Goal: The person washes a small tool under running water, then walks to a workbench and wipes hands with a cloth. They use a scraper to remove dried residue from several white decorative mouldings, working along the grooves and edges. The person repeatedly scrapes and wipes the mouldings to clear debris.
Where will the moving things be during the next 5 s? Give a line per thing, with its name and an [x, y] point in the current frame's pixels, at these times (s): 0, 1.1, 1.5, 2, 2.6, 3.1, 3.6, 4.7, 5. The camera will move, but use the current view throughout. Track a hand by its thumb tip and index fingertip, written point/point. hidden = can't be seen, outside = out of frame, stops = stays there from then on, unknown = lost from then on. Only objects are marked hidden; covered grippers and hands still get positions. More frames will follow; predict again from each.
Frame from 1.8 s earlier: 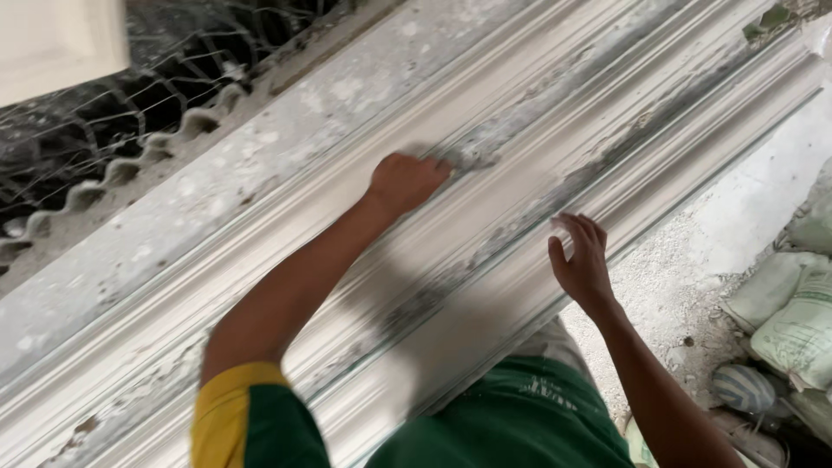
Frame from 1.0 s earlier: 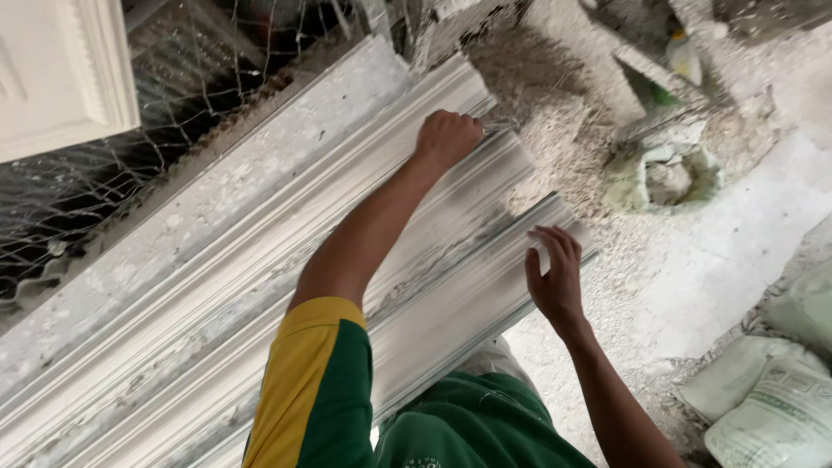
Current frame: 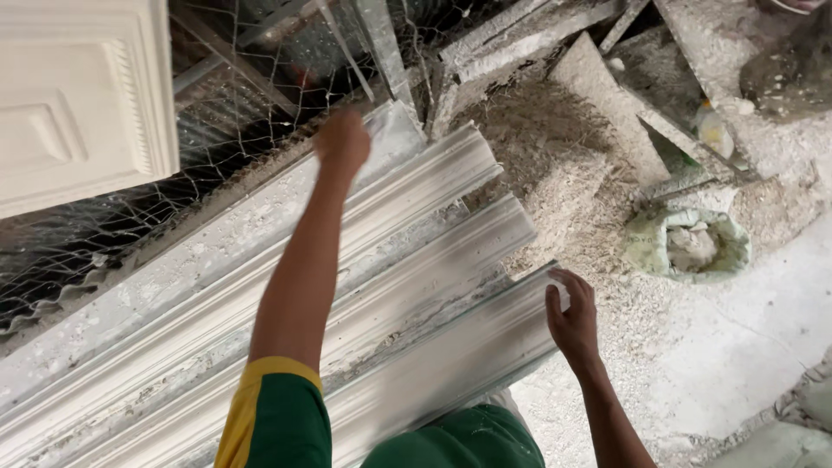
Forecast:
metal scraper with purple and yellow handle: [368, 127] [397, 101] [322, 327] outside outside outside outside outside outside
left hand: [375, 128]/[356, 109] [411, 123]/[411, 118] [328, 354]/[322, 341] outside outside outside outside outside outside
right hand: [549, 287]/[548, 272] [536, 285]/[535, 268] [461, 299]/[457, 283] [252, 436]/[249, 422] outside outside outside outside outside

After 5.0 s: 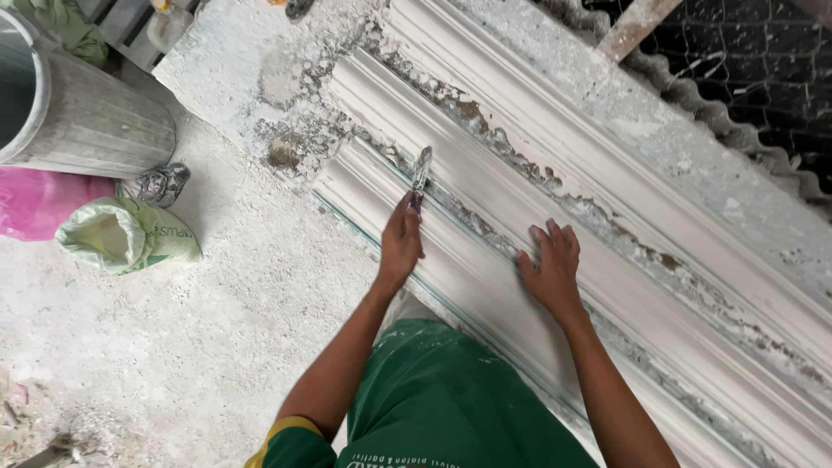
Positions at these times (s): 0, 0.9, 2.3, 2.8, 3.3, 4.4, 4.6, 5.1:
metal scraper with purple and yellow handle: [419, 186] [418, 190] [517, 274] [664, 385] [719, 431] outside outside outside
left hand: [414, 213]/[407, 195] [388, 193]/[401, 194] [489, 276]/[502, 274] [631, 387]/[634, 381] [696, 432]/[685, 422] outside outside outside
right hand: [520, 257]/[534, 231] [477, 307]/[502, 296] [500, 428]/[520, 430] outside outside outside outside outside

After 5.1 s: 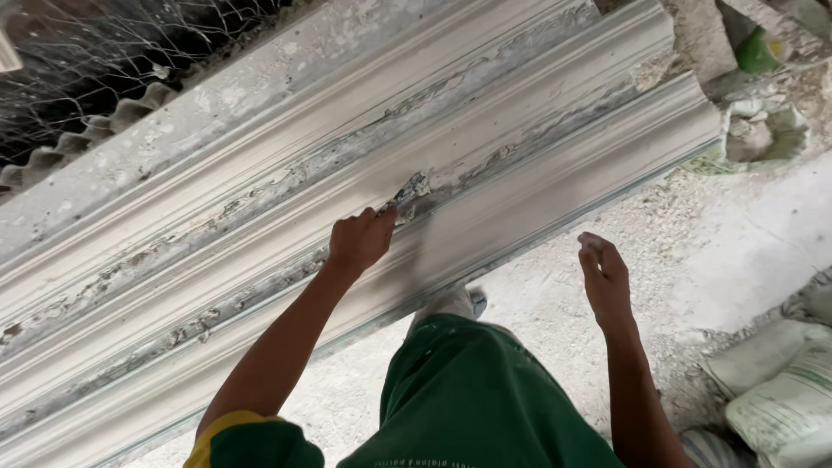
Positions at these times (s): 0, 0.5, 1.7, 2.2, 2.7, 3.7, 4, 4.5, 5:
metal scraper with purple and yellow handle: [400, 198] [447, 178] [572, 101] [619, 78] [658, 61] outside outside outside outside
left hand: [391, 224]/[395, 211] [426, 210]/[435, 191] [559, 130]/[558, 127] [607, 105]/[604, 107] [652, 82]/[649, 84] outside outside outside outside
right hand: [582, 250]/[583, 234] [561, 199]/[562, 185] [654, 184]/[651, 173] [678, 161]/[672, 151] [718, 153]/[711, 144] [667, 100]/[658, 92] [649, 103]/[643, 95] [643, 89]/[635, 81] [651, 93]/[643, 87]

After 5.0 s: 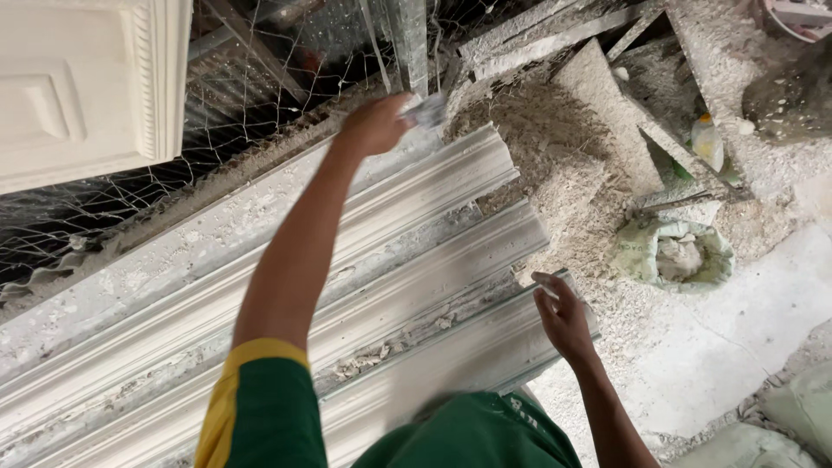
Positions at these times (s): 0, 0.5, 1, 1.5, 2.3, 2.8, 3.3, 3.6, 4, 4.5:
metal scraper with purple and yellow handle: [419, 113] [423, 100] [346, 324] [302, 432] outside outside outside outside outside outside
left hand: [409, 125]/[411, 109] [416, 111]/[416, 102] [349, 353]/[342, 344] [316, 464]/[308, 453] outside outside outside outside outside outside
right hand: [538, 290]/[535, 275] [552, 291]/[551, 273] [515, 297]/[511, 280] [405, 354]/[399, 336] outside outside outside outside outside outside

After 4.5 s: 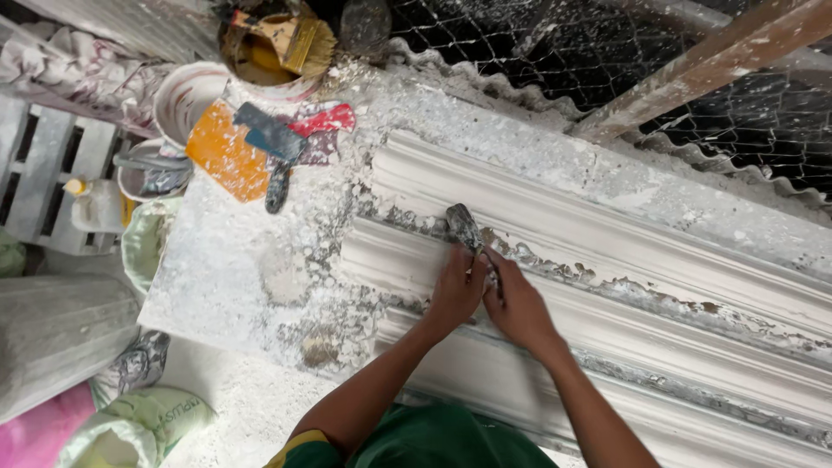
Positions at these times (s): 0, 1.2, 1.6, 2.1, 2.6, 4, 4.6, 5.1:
metal scraper with purple and yellow handle: [471, 239] [455, 117] [442, 101] [442, 140] [442, 142] [480, 167] [482, 157] [525, 184]
left hand: [482, 258]/[471, 257] [447, 130]/[436, 126] [436, 119]/[434, 110] [412, 141]/[428, 130] [430, 146]/[441, 141] [452, 151]/[455, 151] [449, 131]/[467, 138] [510, 179]/[503, 174]
right hand: [486, 287]/[491, 246] [467, 141]/[473, 139] [504, 201]/[505, 176] [598, 282]/[635, 266] [600, 277]/[647, 270] [604, 310]/[648, 324] [602, 311]/[637, 331] [601, 312]/[640, 322]

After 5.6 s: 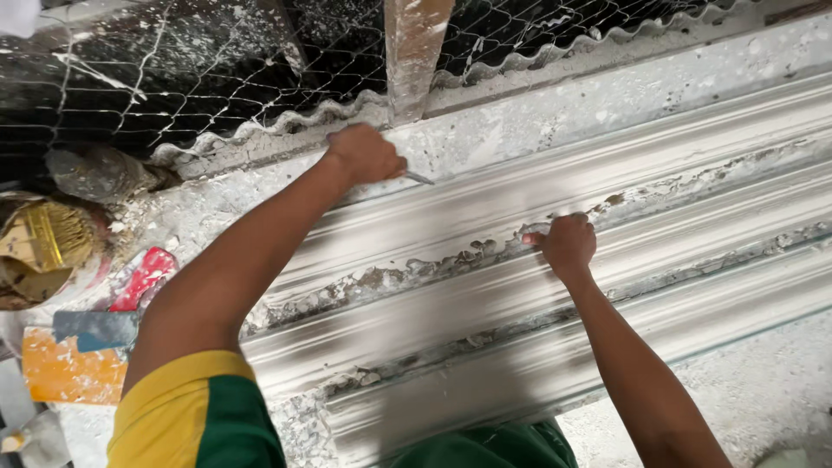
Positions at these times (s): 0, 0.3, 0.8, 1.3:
metal scraper with purple and yellow handle: [408, 174] [390, 181] [378, 157] [288, 197]
left hand: [394, 170]/[384, 166] [360, 187]/[358, 180] [375, 187]/[353, 160] [247, 224]/[288, 199]
right hand: [523, 241]/[561, 239] [513, 238]/[548, 243] [565, 215]/[577, 205] [586, 218]/[617, 230]

